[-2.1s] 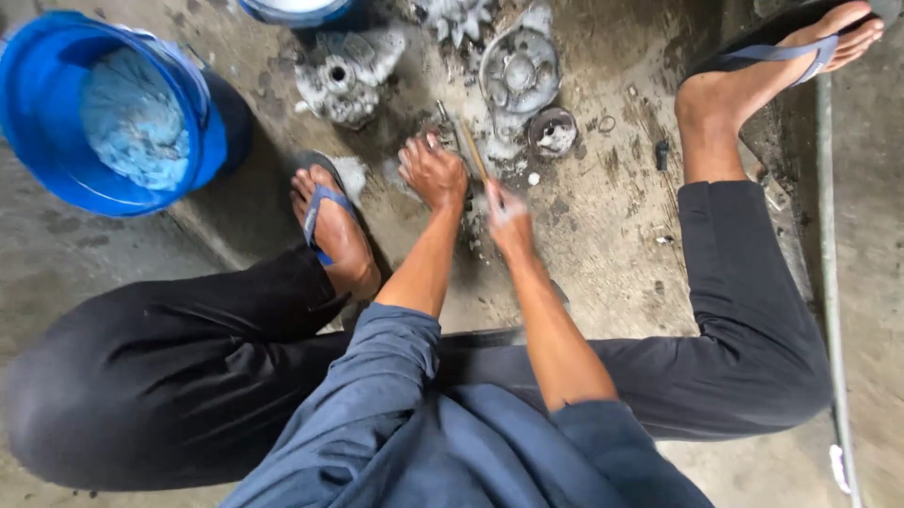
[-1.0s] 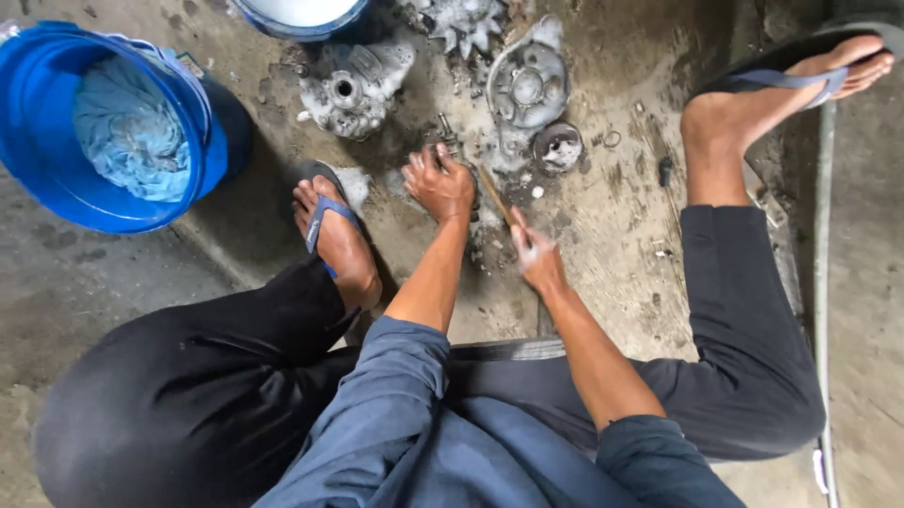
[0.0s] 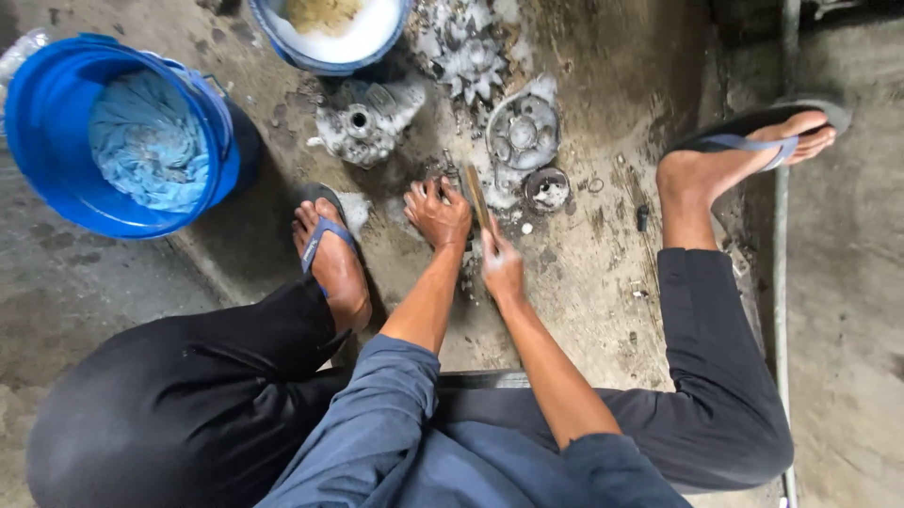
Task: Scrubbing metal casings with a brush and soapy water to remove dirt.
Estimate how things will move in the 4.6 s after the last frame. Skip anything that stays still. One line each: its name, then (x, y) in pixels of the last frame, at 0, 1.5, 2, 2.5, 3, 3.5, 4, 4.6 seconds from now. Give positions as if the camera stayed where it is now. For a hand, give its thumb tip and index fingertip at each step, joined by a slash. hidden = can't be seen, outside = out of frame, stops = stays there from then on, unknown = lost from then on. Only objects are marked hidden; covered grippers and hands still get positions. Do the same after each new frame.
wooden-handled scrub brush: (479, 202) outside (495, 191) (475, 186) (470, 166) (487, 173) (471, 170) (504, 210)
small dirty round metal casing: (442, 192) (464, 203) (443, 177) (434, 168) (431, 174) (434, 175) (438, 175) (440, 186)
left hand: (444, 180)/(439, 185) (460, 228)/(472, 218) (448, 201)/(454, 155) (439, 155)/(426, 143) (449, 184)/(416, 155) (414, 174)/(417, 195) (424, 174)/(431, 177) (402, 172)/(430, 158)
right hand: (487, 241)/(489, 227) (431, 28)/(443, 15) (495, 218)/(494, 203) (469, 222)/(482, 203) (449, 215)/(482, 199) (460, 215)/(483, 208) (466, 219)/(493, 198) (521, 247)/(518, 245)

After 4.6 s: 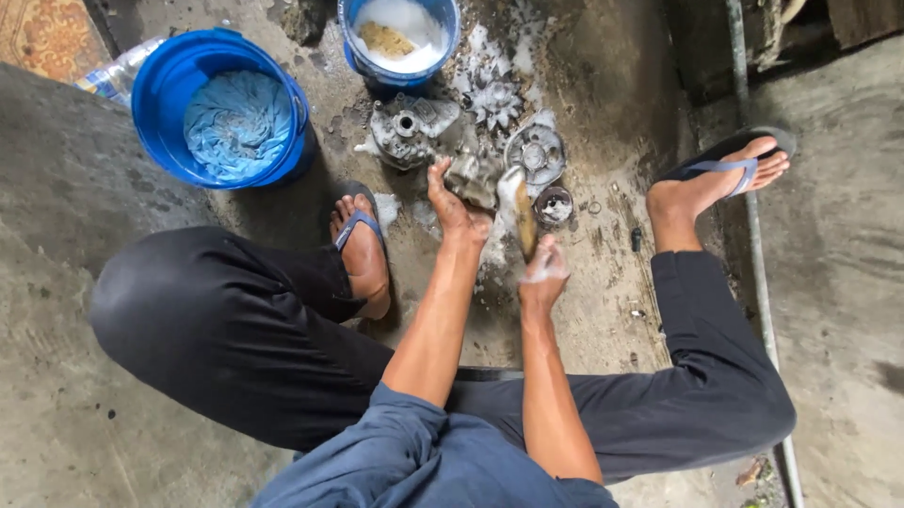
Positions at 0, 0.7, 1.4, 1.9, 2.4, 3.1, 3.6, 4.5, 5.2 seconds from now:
wooden-handled scrub brush: (521, 212) (529, 230) (513, 227) (506, 233) (526, 238) (525, 223) (529, 221) (537, 237) (537, 252)
small dirty round metal casing: (472, 178) (489, 215) (482, 203) (481, 207) (493, 200) (496, 207) (492, 200) (503, 203) (510, 212)
left hand: (443, 160)/(465, 156) (444, 185)/(471, 174) (431, 183)/(443, 172) (431, 181)/(457, 174) (461, 166)/(462, 164) (476, 166)/(481, 164) (456, 177)/(480, 175) (479, 172)/(498, 193) (496, 174)/(503, 191)
right hand: (537, 243)/(532, 247) (543, 241)/(539, 256) (528, 224)/(535, 227) (529, 226)/(530, 234) (530, 234)/(550, 237) (551, 220)/(551, 234) (544, 224)/(533, 229) (560, 237)/(563, 246) (558, 235)/(582, 232)

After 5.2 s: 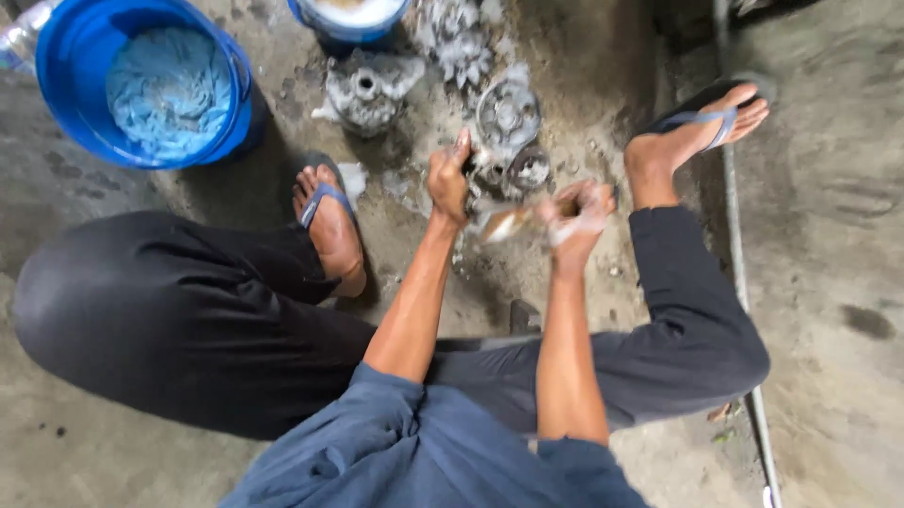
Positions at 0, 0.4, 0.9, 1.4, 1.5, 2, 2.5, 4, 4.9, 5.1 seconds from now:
wooden-handled scrub brush: (517, 220) (557, 202) (528, 189) (553, 194) (529, 204) (514, 197) (548, 174) (516, 114) (525, 110) (506, 132)
small dirty round metal casing: (487, 181) (485, 179) (505, 172) (501, 185) (505, 184) (497, 175) (487, 182) stops
left hand: (470, 141)/(479, 158) (471, 131)/(485, 160) (478, 141)/(499, 165) (487, 142)/(496, 167) (495, 142)/(502, 167) (489, 141)/(493, 144) (466, 136)/(477, 147) (462, 118)/(470, 135) stops
right hand: (539, 202)/(562, 197) (568, 192)/(590, 178) (536, 169)/(574, 164) (567, 163)/(590, 163) (537, 178)/(566, 169) (527, 174)/(556, 165) (579, 148)/(584, 155) (525, 184)/(527, 187) stops

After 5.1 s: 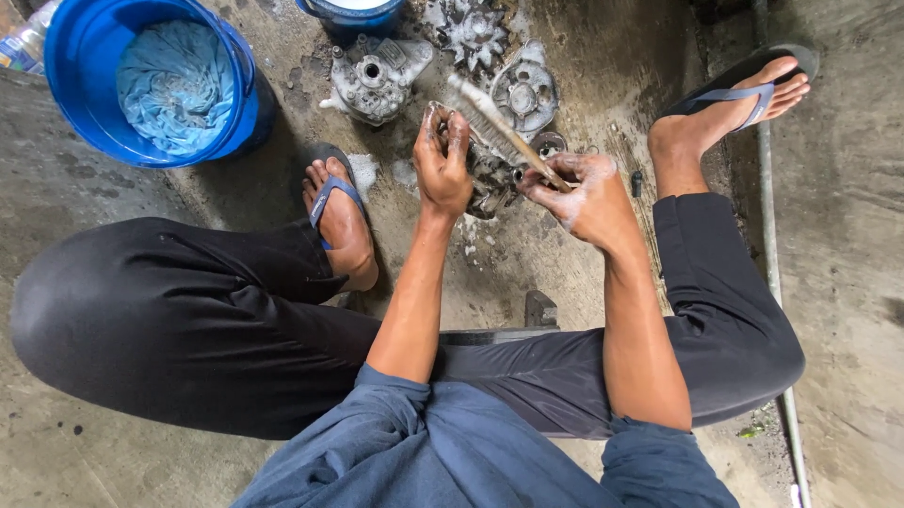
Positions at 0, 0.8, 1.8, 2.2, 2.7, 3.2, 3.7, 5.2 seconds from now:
wooden-handled scrub brush: (506, 130) (496, 137) (495, 156) (496, 150) (490, 151) (520, 108) (541, 90) (527, 101)
left hand: (455, 118)/(468, 132) (461, 132)/(480, 134) (468, 127)/(474, 140) (465, 125)/(469, 139) (462, 126)/(467, 133) (462, 117)/(470, 135) (457, 114)/(463, 133) (489, 130)/(484, 139)
right hand: (527, 190)/(530, 181) (535, 199)/(535, 190) (536, 208)/(535, 196) (529, 201)/(527, 189) (525, 196)/(524, 187) (525, 175)/(523, 186) (523, 174)/(536, 173) (521, 186)/(517, 181)

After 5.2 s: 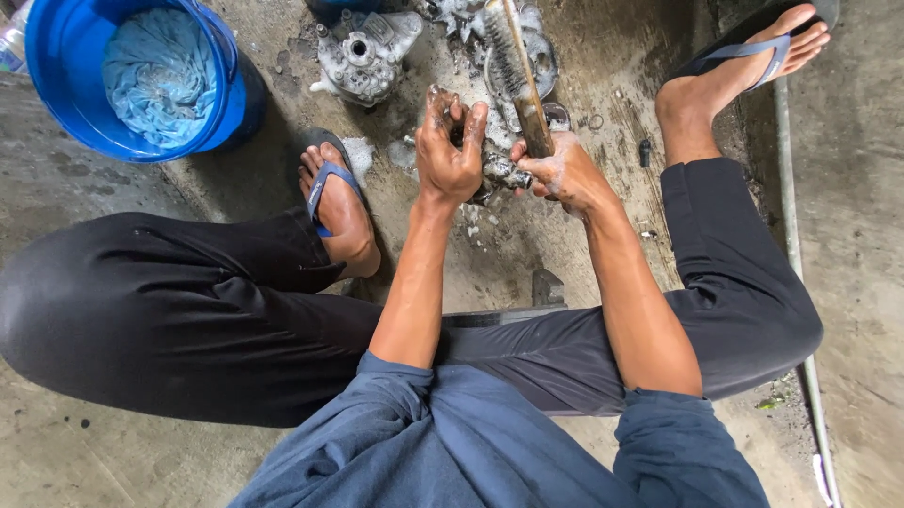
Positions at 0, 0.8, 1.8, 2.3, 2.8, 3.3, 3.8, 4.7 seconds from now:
wooden-handled scrub brush: (520, 73) (528, 76) (532, 80) (549, 76) (535, 82) (512, 81) (556, 74) (582, 72)
left hand: (479, 107)/(473, 116) (468, 105)/(463, 117) (463, 105)/(455, 122) (469, 105)/(463, 118) (455, 102)/(453, 114) (456, 103)/(453, 116) (449, 102)/(448, 119) (443, 104)/(445, 122)
right hand: (518, 165)/(514, 159) (521, 167)/(519, 157) (515, 165)/(526, 159) (525, 171)/(541, 160) (527, 172)/(543, 164) (530, 169)/(526, 168) (535, 147)/(542, 147) (544, 143)/(551, 141)

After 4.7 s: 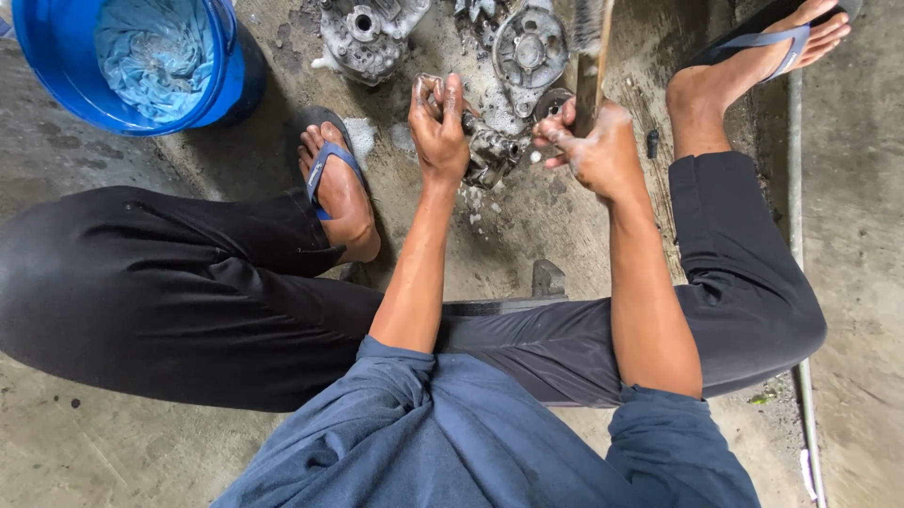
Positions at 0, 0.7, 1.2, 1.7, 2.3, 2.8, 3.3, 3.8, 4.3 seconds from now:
wooden-handled scrub brush: (596, 54) (527, 63) (508, 71) (489, 55) outside (588, 1) outside outside outside
small dirty round metal casing: (486, 147) (461, 153) (452, 161) (446, 139) (431, 151) (431, 151) (431, 151) (433, 156) (446, 146)
left hand: (450, 83)/(451, 102) (423, 102)/(435, 125) (437, 119)/(434, 139) (462, 112)/(442, 130) outside unknown
right hand: (552, 128)/(560, 125) (504, 146)/(520, 137) (499, 146)/(514, 135) (487, 109)/(489, 106) (561, 21)/(539, 9) (571, 51)/(548, 37) (595, 49)/(568, 36) (490, 46)/(484, 16) outside

